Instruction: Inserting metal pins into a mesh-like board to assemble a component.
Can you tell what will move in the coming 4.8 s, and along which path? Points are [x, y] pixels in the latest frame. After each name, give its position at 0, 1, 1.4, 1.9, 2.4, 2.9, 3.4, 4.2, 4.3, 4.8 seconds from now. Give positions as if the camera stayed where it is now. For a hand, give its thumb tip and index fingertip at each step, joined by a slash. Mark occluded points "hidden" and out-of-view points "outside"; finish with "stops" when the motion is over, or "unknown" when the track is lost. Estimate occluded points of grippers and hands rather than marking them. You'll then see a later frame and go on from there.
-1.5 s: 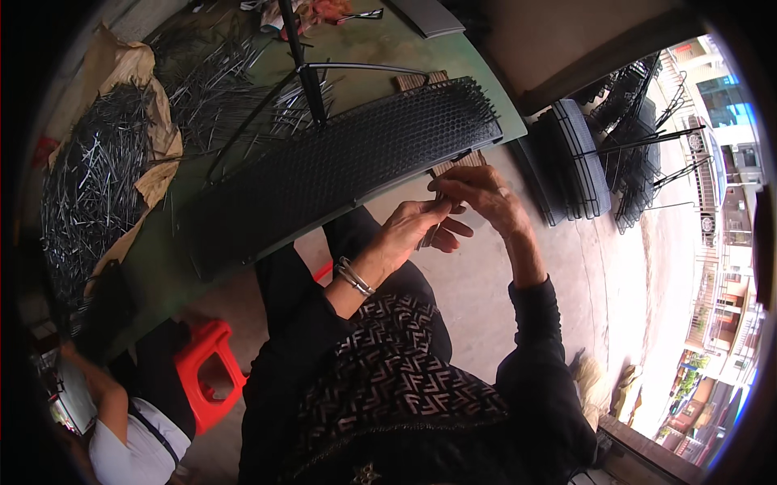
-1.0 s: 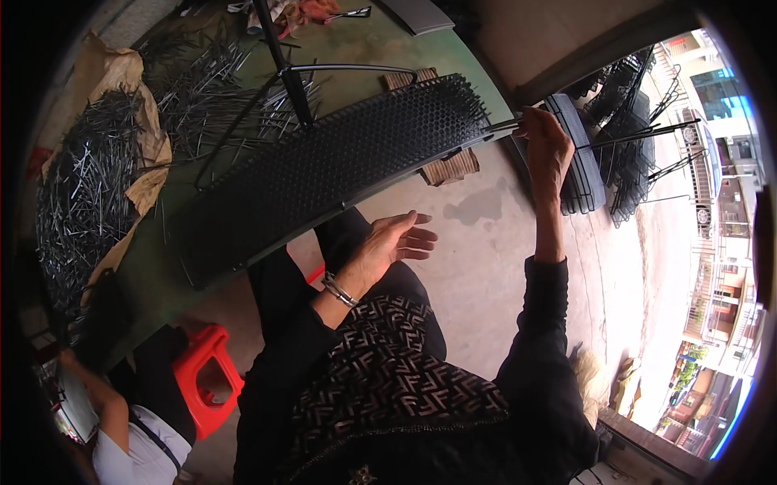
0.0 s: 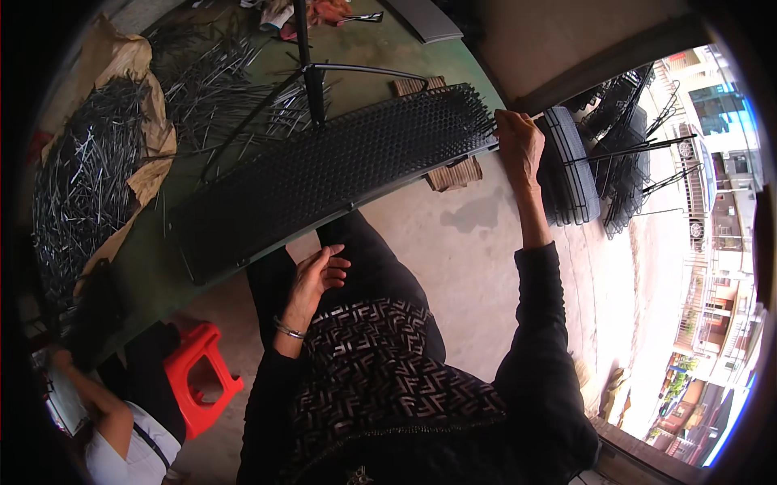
bundle of metal pins: hidden hidden hidden hidden hidden hidden [201, 93] [194, 98] [194, 95] [179, 105]
left hand: [325, 248]/[340, 248] [331, 263]/[352, 260] [322, 265]/[349, 262] [160, 189]/[176, 173] [192, 142]/[204, 145] [187, 140]/[193, 144] [187, 111]/[198, 115] [194, 91]/[212, 91] [194, 83]/[217, 83] [172, 91]/[181, 90]
right hand: [503, 117]/[498, 115] [507, 116]/[507, 122] [506, 125]/[500, 117] [275, 148]/[280, 145] [204, 76]/[231, 61] [224, 57]/[258, 41] [213, 77]/[216, 65] [205, 97]/[215, 94] [208, 94]/[217, 94] [168, 94]/[171, 82]

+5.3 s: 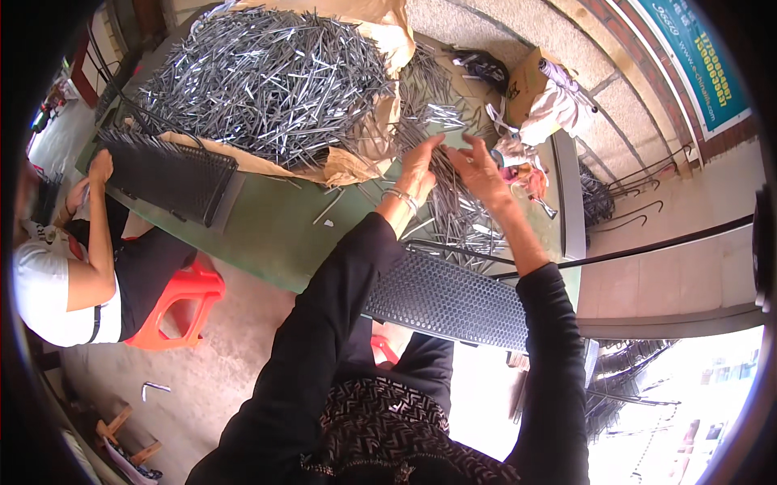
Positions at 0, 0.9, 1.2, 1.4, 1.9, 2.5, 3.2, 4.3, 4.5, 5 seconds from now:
bundle of metal pins: [435, 160] [382, 134] [436, 164] [422, 157] [384, 126] [318, 181] [316, 206] [296, 183] [291, 188] [290, 207]
handful of metal pins: hidden [479, 177] [466, 143] hidden hidden hidden hidden hidden hidden hidden
left hand: [442, 136]/[440, 144] [392, 115]/[396, 126] [449, 141]/[450, 159] [440, 142]/[446, 157] [401, 155]/[395, 154] [336, 195]/[322, 181] [334, 206]/[322, 195] [301, 162]/[304, 165] [292, 164]/[297, 167] [304, 195]/[306, 193]
right hand: [446, 166]/[449, 143] [480, 200]/[480, 208] [461, 168]/[463, 176] [432, 169]/[440, 170] [376, 147]/[390, 133] [303, 173]/[315, 156] [312, 180]/[311, 184] [314, 227]/[327, 220] [341, 228]/[347, 227] [323, 200]/[330, 194]

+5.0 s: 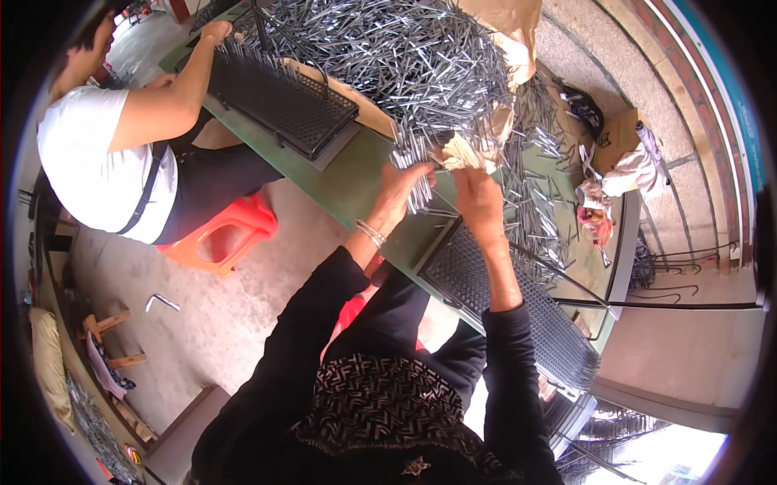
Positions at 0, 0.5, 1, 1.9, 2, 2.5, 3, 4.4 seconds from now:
bundle of metal pins: [413, 170] [408, 184] [412, 182] [452, 244] [478, 284] [508, 354] [514, 371] [534, 373]
few metal pins: hidden hidden [432, 157] [565, 376] [569, 395] [583, 398] [585, 392] hidden
left hand: [433, 165]/[432, 163] [423, 190]/[411, 174] [423, 191]/[414, 177] [464, 233]/[469, 233] [490, 280]/[494, 280] [522, 354]/[517, 358] [526, 372]/[522, 375] [547, 383]/[546, 377]
right hand: [450, 177]/[453, 174] [433, 159]/[419, 154] [450, 148]/[450, 148] [578, 383]/[576, 374] [581, 407]/[582, 401] [590, 411]/[594, 408] [594, 400]/[596, 397] [554, 378]/[553, 375]

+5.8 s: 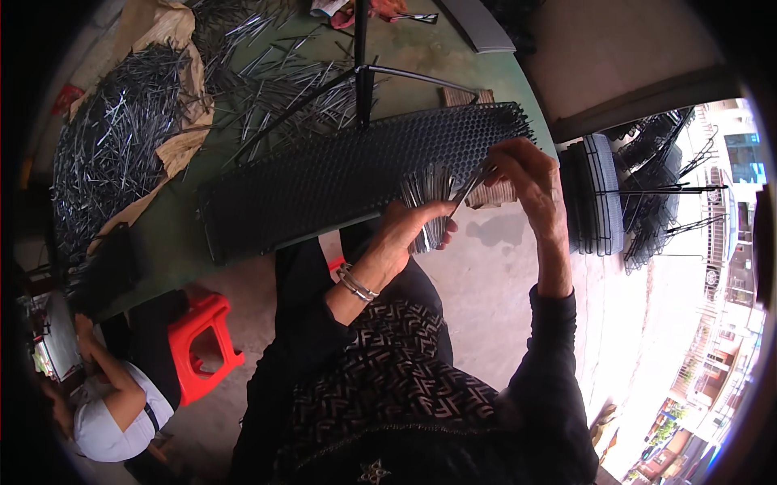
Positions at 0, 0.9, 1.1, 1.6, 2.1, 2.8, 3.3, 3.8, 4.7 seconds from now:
few metal pins: [470, 187] [517, 107] [512, 112] hidden hidden hidden hidden hidden hidden
few metal pins: hidden hidden hidden hidden hidden [457, 201] [533, 121] hidden hidden
left hand: [451, 205]/[450, 204] [445, 212]/[444, 219] [445, 213]/[445, 220] [453, 208]/[452, 213] [459, 207]/[459, 199] [452, 206]/[453, 205] [451, 203]/[454, 206] stops
right hand: [500, 157]/[493, 153] [533, 99]/[533, 97] [525, 100]/[526, 97] [510, 107]/[514, 100] [460, 189]/[466, 194] [468, 190]/[464, 190] [547, 123]/[546, 119] [524, 116]/[526, 110] [472, 196]/[465, 191]

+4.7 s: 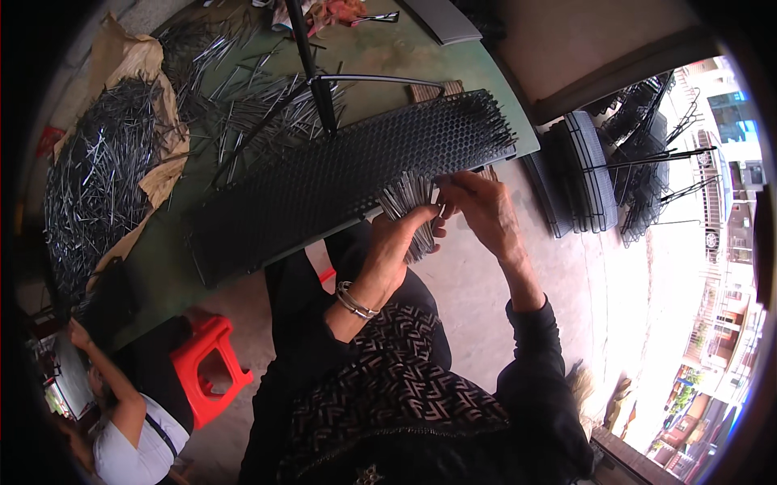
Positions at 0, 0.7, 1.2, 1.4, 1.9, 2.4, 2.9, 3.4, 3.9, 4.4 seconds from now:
few metal pins: [436, 199] [506, 120] [503, 112] hidden hidden hidden hidden hidden hidden hidden
few metal pins: hidden hidden hidden hidden [435, 190] [488, 115] [478, 99] hidden hidden hidden
few metal pins: hidden hidden hidden hidden hidden hidden hidden hidden [436, 201] [494, 110]
right hand: [449, 190]/[441, 186] [528, 117]/[525, 113] [519, 106]/[518, 105] [505, 110]/[508, 105] [439, 183]/[436, 181] [505, 102]/[504, 99] [491, 84]/[492, 83] [474, 94]/[474, 92] [440, 182]/[438, 182] [509, 103]/[509, 100]

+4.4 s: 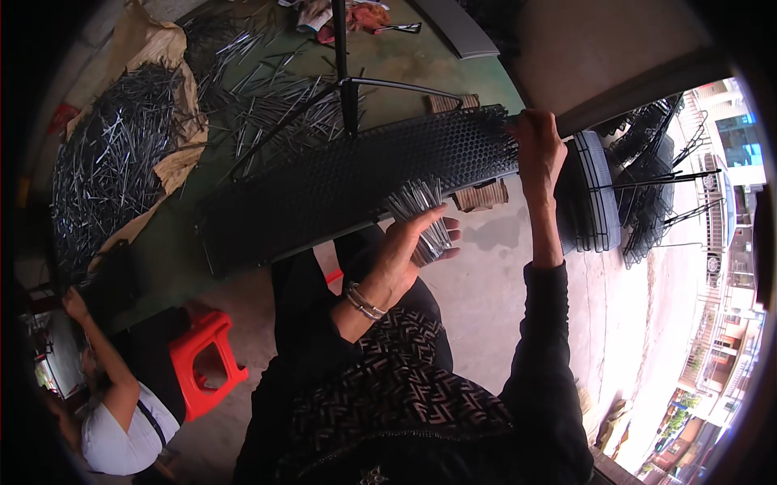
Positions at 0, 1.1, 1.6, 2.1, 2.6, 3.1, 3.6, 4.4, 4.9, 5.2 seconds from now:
few metal pins: hidden hidden [448, 200] [454, 209] [474, 194] [516, 126] [515, 123] hidden hidden hidden
right hand: [522, 119]/[522, 116] [452, 190]/[446, 183] [460, 191]/[454, 188] [464, 193]/[459, 190] [503, 168]/[498, 164] [536, 116]/[535, 114] [534, 115]/[534, 115] [514, 122]/[513, 116] [461, 186]/[458, 190] [458, 200]/[454, 199]

